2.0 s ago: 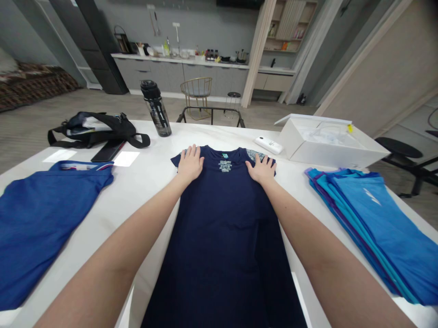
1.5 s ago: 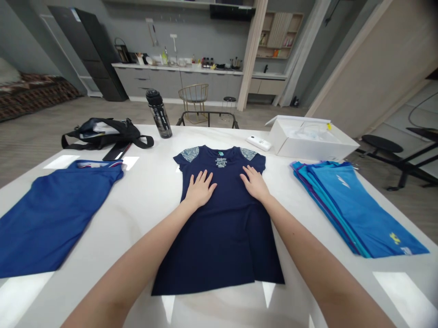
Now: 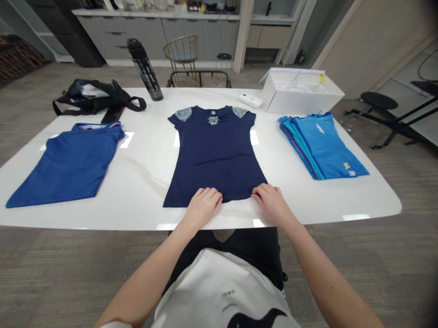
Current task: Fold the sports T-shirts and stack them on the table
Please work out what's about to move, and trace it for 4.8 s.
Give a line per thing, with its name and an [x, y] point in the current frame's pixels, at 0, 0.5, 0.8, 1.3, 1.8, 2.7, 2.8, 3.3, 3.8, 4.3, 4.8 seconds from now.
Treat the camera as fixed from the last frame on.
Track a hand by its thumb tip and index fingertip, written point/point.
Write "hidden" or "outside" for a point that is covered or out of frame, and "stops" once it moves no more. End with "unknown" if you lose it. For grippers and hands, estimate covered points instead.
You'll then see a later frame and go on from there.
navy T-shirt with patterned shoulders: [214, 155] [216, 155] [215, 154] [216, 154] [216, 156] [216, 161] [216, 162] [216, 166] stops
left hand: [221, 198]/[221, 199] [224, 202]/[223, 203] [231, 208]/[225, 198] [216, 200]/[218, 198] [175, 204]/[184, 199] [157, 214]/[166, 209] [157, 216]/[166, 210] [165, 218]/[171, 212] [209, 186]/[209, 170] [209, 180]/[212, 164] [204, 128]/[198, 123]
right hand: [253, 194]/[253, 195] [240, 204]/[239, 201] [242, 199]/[240, 201] [256, 196]/[250, 190] [272, 198]/[264, 192] [278, 205]/[272, 204] [277, 208]/[271, 206] [275, 207]/[271, 206] [234, 185]/[231, 171] [239, 189]/[235, 172] [231, 128]/[237, 123]

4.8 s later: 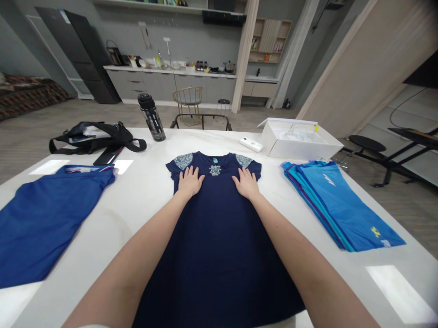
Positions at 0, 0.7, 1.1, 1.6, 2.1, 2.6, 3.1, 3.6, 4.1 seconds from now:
navy T-shirt with patterned shoulders: [217, 230] [217, 230] [217, 230] [221, 210] [221, 209] [216, 210] [209, 224] [209, 231] [207, 226]
left hand: [204, 174]/[198, 167] [192, 165]/[186, 160] [193, 164]/[187, 158] [235, 156]/[237, 151] [236, 154]/[237, 154] [224, 145]/[225, 142] [216, 164]/[206, 166] [215, 158]/[214, 158] [212, 160]/[211, 159]
right hand: [234, 175]/[240, 168] [236, 164]/[244, 159] [242, 161]/[246, 159] [259, 163]/[262, 163] [258, 161]/[259, 164] [222, 144]/[226, 148] [226, 183]/[230, 183] [231, 193]/[235, 192] [253, 217]/[254, 222]

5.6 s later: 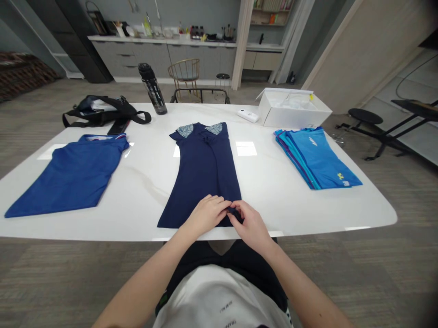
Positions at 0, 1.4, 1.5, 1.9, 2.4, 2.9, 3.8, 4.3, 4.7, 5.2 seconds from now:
left hand: [225, 209]/[230, 207] [211, 217]/[220, 209] [211, 216]/[220, 211] [209, 223]/[215, 221] [214, 226]/[219, 220] [207, 176]/[212, 170] [204, 126]/[206, 123] [177, 130]/[170, 131] [176, 126]/[175, 129] [193, 111]/[195, 111]
right hand: [232, 213]/[230, 208] [242, 220]/[238, 219] [243, 220]/[239, 218] [244, 224]/[237, 223] [241, 220]/[241, 223] [229, 177]/[227, 177] [225, 124]/[225, 125] [194, 126]/[191, 122] [186, 127]/[184, 127] [198, 117]/[194, 115]

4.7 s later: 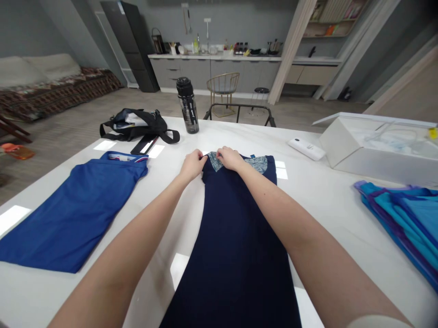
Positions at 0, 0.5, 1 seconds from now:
left hand: [206, 156]/[205, 159] [235, 146]/[237, 144] [244, 163]/[250, 159]
right hand: [219, 157]/[216, 156] [238, 149]/[232, 146] [264, 164]/[267, 171]

